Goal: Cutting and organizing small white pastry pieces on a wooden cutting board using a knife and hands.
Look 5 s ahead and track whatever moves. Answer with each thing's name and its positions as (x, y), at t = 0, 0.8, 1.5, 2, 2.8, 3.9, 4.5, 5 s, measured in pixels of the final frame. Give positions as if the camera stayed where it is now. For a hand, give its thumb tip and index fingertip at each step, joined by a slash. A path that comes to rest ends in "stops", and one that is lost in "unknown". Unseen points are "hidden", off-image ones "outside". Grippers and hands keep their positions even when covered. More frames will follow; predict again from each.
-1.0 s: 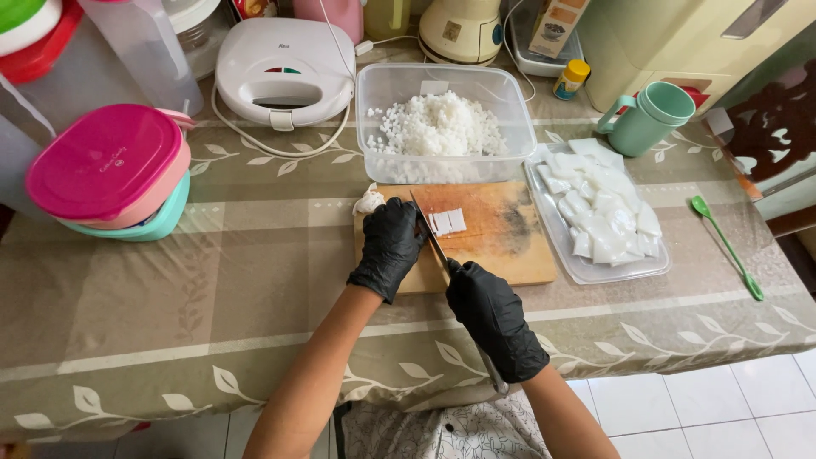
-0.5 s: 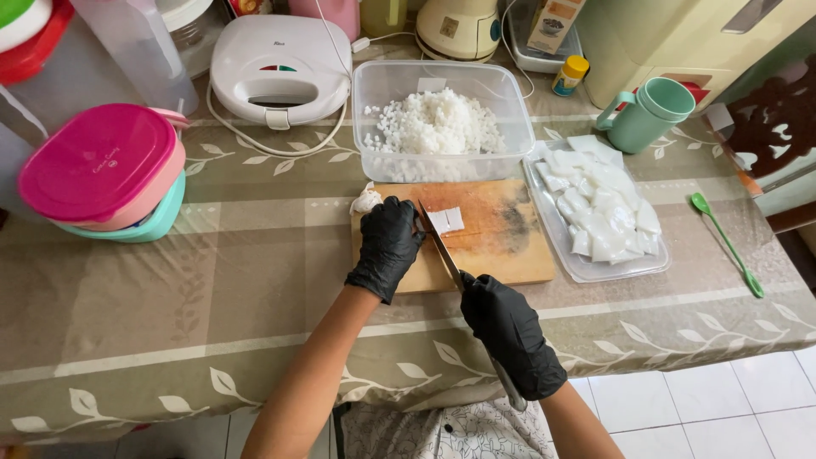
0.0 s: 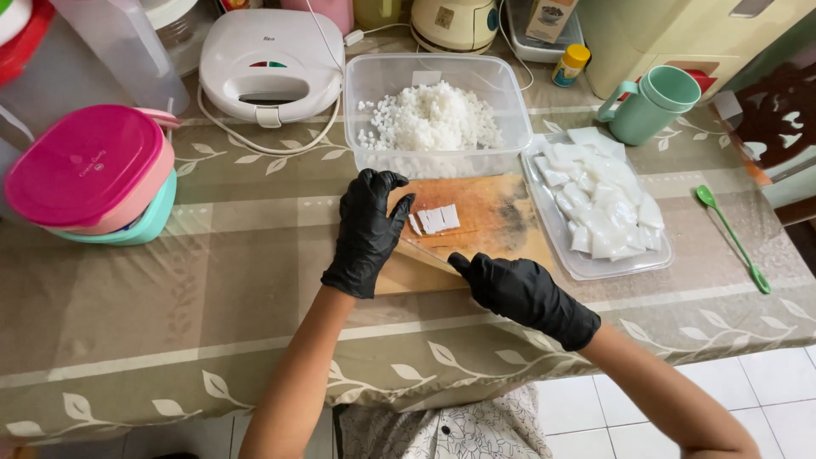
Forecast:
steel kitchen knife: (456, 270) (456, 258) (467, 257) stops
bunch of diced white pieces: (435, 219) (435, 219) (444, 219) (442, 217) (439, 200) (429, 112) (441, 145) hidden
left hand: (412, 197)/(404, 182) (426, 235)/(421, 207) (442, 230)/(426, 209) (446, 219)/(430, 209) (452, 213)/(438, 192) (424, 126)/(425, 107) (444, 154)/(446, 127) (437, 237)/(425, 194)
right hand: (465, 285)/(468, 266) (474, 264)/(465, 249) (446, 225)/(448, 204) (440, 231)/(440, 202) (443, 208)/(442, 188) (441, 123)/(439, 109) (456, 148)/(450, 135) (433, 221)/(425, 205)

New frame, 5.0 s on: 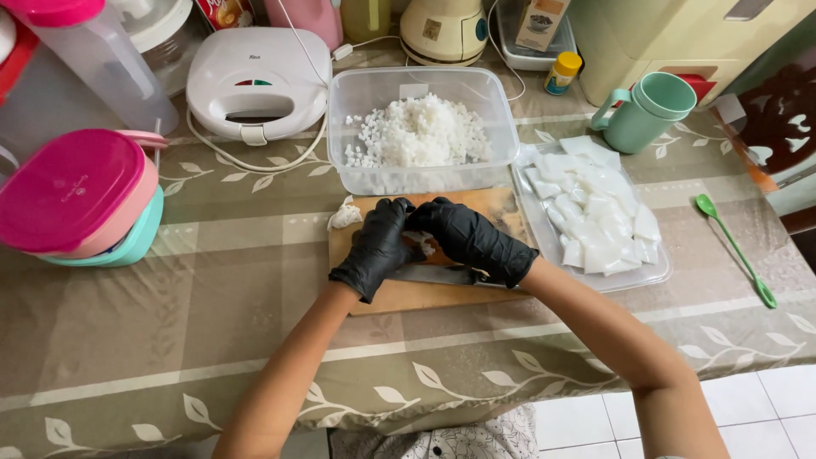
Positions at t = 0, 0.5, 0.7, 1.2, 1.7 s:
small clump of diced white bits: (422, 242) (419, 234) (424, 232) (418, 231) (423, 225)
left hand: (422, 252)/(409, 210) (425, 236)/(416, 207) (422, 233)/(411, 205) (422, 237)/(412, 220) (432, 228)/(420, 213)
right hand: (415, 239)/(406, 222) (416, 244)/(411, 229) (418, 240)/(416, 222) (428, 246)/(428, 226) (415, 233)/(419, 216)

